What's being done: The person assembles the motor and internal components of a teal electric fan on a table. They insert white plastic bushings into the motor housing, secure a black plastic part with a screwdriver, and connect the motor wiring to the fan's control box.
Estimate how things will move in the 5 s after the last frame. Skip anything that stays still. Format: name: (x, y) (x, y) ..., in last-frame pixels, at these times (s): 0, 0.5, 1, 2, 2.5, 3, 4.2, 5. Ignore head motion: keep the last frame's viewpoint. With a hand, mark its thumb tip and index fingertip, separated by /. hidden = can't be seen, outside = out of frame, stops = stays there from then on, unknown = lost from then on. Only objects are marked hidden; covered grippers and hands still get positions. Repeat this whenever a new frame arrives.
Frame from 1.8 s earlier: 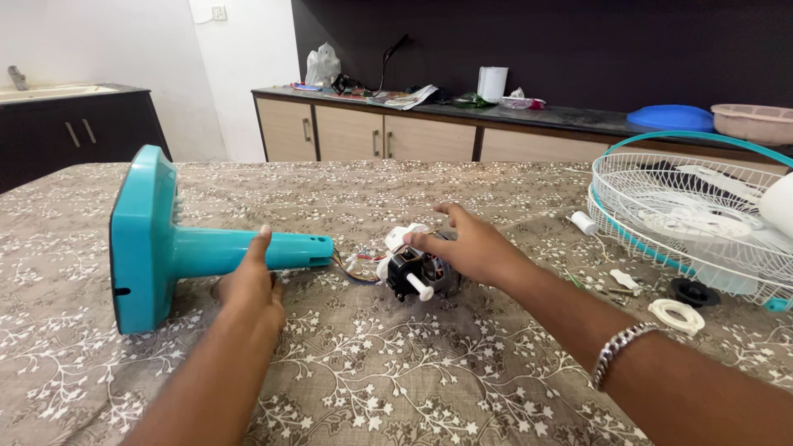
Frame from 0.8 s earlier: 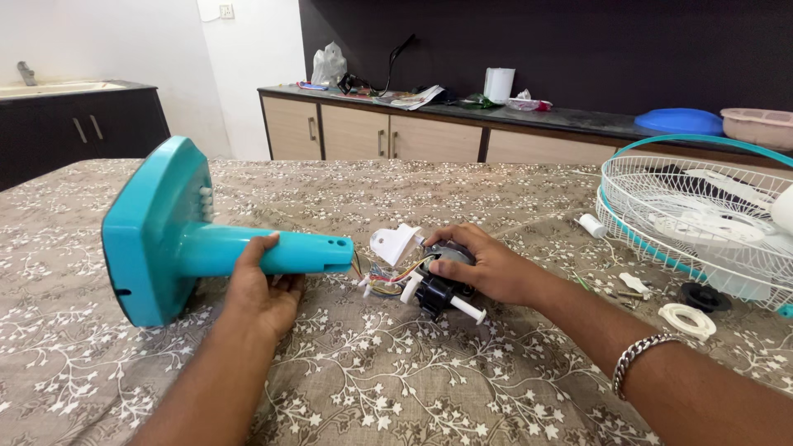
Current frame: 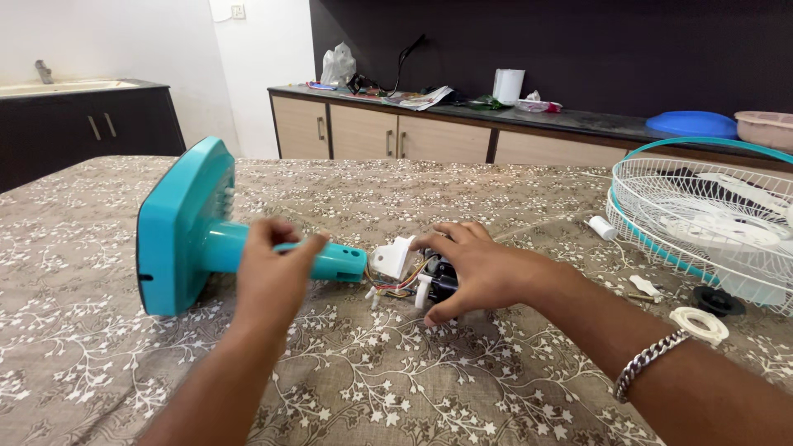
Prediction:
teal fan base with neck: (217, 240) (211, 241) (209, 247) (255, 235) (265, 238) (270, 241) (256, 240) (272, 237)
fan motor with white bracket and wires: (441, 278) (477, 281) (493, 292) (494, 273) (494, 273) (494, 273) (494, 273) (489, 285)
left hand: (324, 236)/(297, 232) (364, 303)/(365, 251) (359, 271)/(344, 244) (309, 252)/(320, 259) (320, 257)/(314, 260) (330, 255)/(308, 257) (321, 251)/(311, 254) (326, 224)/(290, 224)
right hand: (435, 331)/(417, 243) (479, 326)/(457, 255) (437, 316)/(430, 261) (398, 303)/(371, 273) (425, 305)/(414, 298) (429, 320)/(398, 288) (453, 214)/(460, 210) (492, 250)/(502, 289)

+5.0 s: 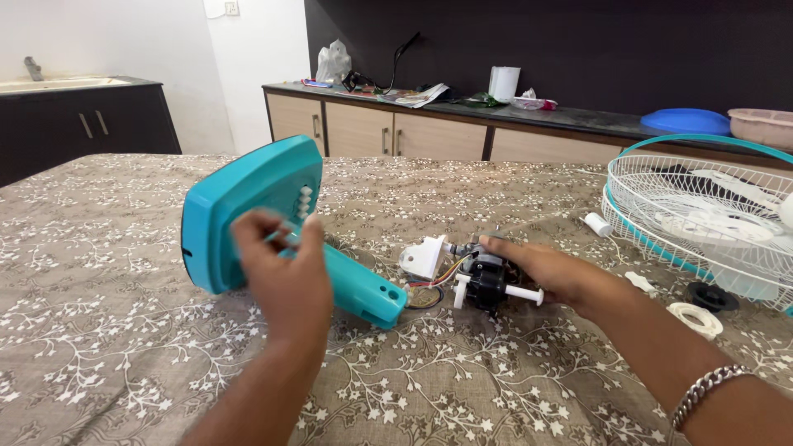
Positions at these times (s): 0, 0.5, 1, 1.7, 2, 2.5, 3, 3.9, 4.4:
fan motor with white bracket and wires: (483, 275) (485, 279) (494, 276) (492, 280) (490, 282) (491, 284) (490, 279) (500, 272) (513, 259)
left hand: (317, 216)/(280, 216) (435, 251)/(414, 226) (452, 236)/(420, 231) (449, 230)/(412, 273) (452, 227)/(423, 259) (453, 240)/(412, 267) (455, 251)/(412, 235) (463, 250)/(418, 216) (318, 248)/(260, 269)
right hand: (485, 241)/(496, 280) (483, 250)/(518, 245) (498, 253)/(509, 249) (498, 256)/(503, 249) (499, 256)/(503, 250) (502, 262)/(513, 249) (500, 264)/(525, 227) (495, 269)/(510, 232) (512, 253)/(517, 239)

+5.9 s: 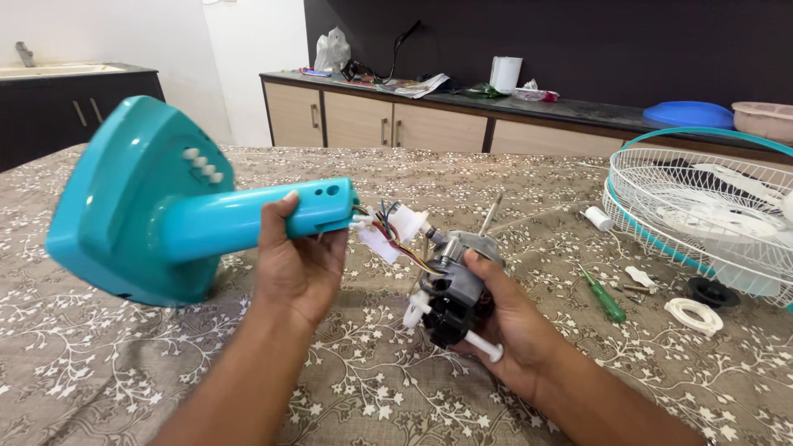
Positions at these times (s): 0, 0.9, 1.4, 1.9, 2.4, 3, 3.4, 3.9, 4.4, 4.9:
teal fan base with neck: (171, 221) (173, 235) (141, 235) (141, 239) (146, 241) (152, 239) (176, 236) (171, 237) (185, 226) (189, 225)
fan motor with white bracket and wires: (456, 282) (474, 270) (462, 287) (460, 294) (460, 285) (455, 286) (446, 295) (443, 322) stops
left hand: (292, 195)/(306, 196) (311, 229)/(328, 223) (287, 211)/(304, 201) (291, 219)/(303, 208) (302, 228)/(311, 215) (312, 227)/(321, 222) (323, 227)/(335, 235) (324, 234)/(338, 238) (331, 240)/(343, 245) (329, 247)/(344, 249)
right hand: (474, 252)/(440, 265) (506, 237)/(456, 254) (484, 250)/(442, 266) (480, 252)/(439, 270) (488, 248)/(442, 271) (477, 246)/(434, 271) (455, 251)/(432, 292) (406, 296)/(442, 260) (372, 305)/(384, 272) (406, 247)/(410, 239)

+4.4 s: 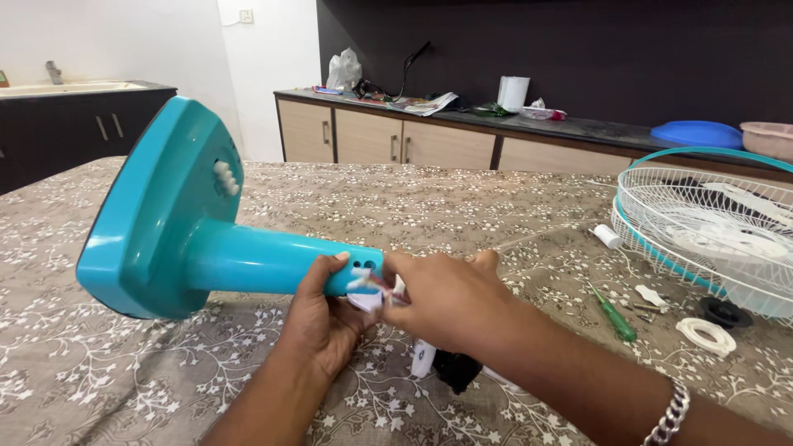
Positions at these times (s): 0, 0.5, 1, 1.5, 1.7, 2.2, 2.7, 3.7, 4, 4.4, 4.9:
teal fan base with neck: (198, 240) (202, 240) (196, 249) (193, 254) (194, 250) (200, 245) (203, 223) (251, 251) (250, 249) (253, 252) (258, 247)
fan motor with white bracket and wires: (456, 352) (456, 352) (456, 352) (456, 352) (456, 341) (458, 333) (464, 348) (506, 324) stops
left hand: (340, 255)/(350, 260) (337, 262)/(352, 264) (335, 263)/(355, 272) (334, 261)/(353, 263) (335, 267)/(356, 268) (340, 271)/(350, 274) (353, 267)/(368, 266) (383, 291)/(394, 290) (386, 280)/(394, 282) (380, 263)/(393, 278) (383, 267)/(390, 279)
right hand: (380, 320)/(391, 287) (414, 262)/(417, 255) (395, 266)/(405, 258) (395, 269)/(396, 251) (404, 248)/(405, 239) (445, 227)/(466, 236) (464, 274)/(452, 282) (490, 239)/(481, 273) (492, 241)/(482, 274) (500, 245)/(487, 274) (496, 245)/(491, 277)

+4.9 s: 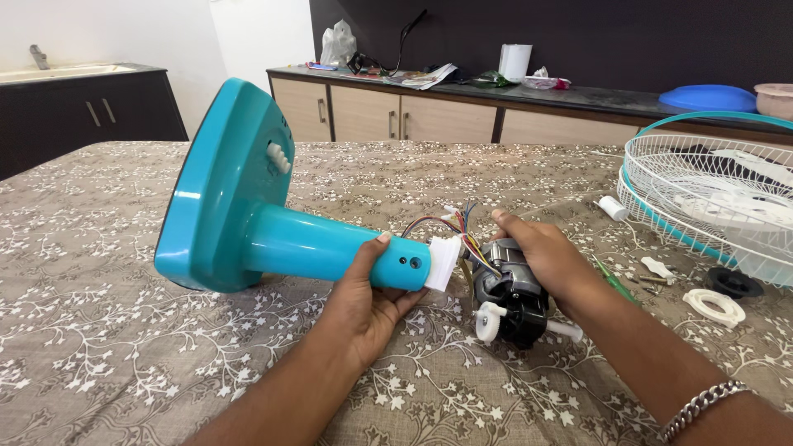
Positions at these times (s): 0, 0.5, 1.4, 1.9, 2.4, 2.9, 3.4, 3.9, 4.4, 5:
white wing screw: (655, 266) (655, 266) (655, 266) (649, 262) (583, 188) (411, 222) (415, 239) (409, 258) stops
right hand: (499, 215)/(494, 248) (534, 193)/(525, 223) (673, 269)/(671, 265) (645, 268)/(661, 266) (584, 196)/(578, 187) (422, 233)/(413, 211) (422, 253)/(419, 226) (411, 279)/(399, 247) (403, 281)/(420, 240) (383, 305)/(402, 240)

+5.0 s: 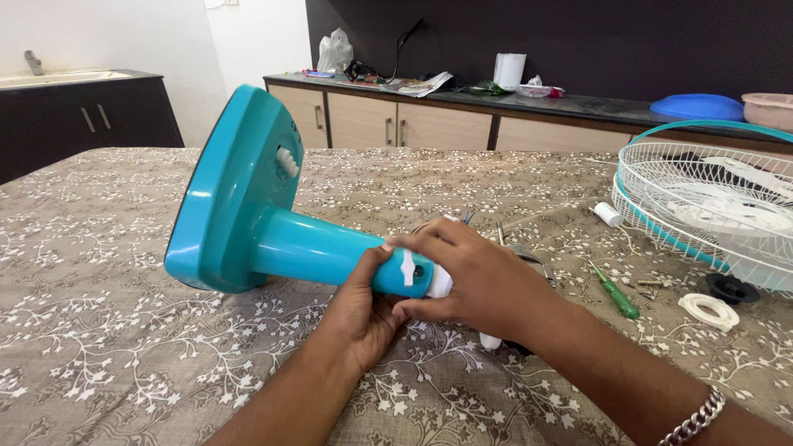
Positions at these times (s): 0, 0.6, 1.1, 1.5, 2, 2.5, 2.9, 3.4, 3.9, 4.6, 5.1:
right hand: (385, 310)/(402, 247) (394, 310)/(383, 237) (402, 297)/(393, 267) (409, 294)/(428, 267) (400, 295)/(389, 243) (393, 277)/(390, 246) (397, 280)/(420, 261) (416, 278)/(384, 258) (405, 281)/(401, 248) (658, 250)/(643, 240) (651, 290)/(652, 283)

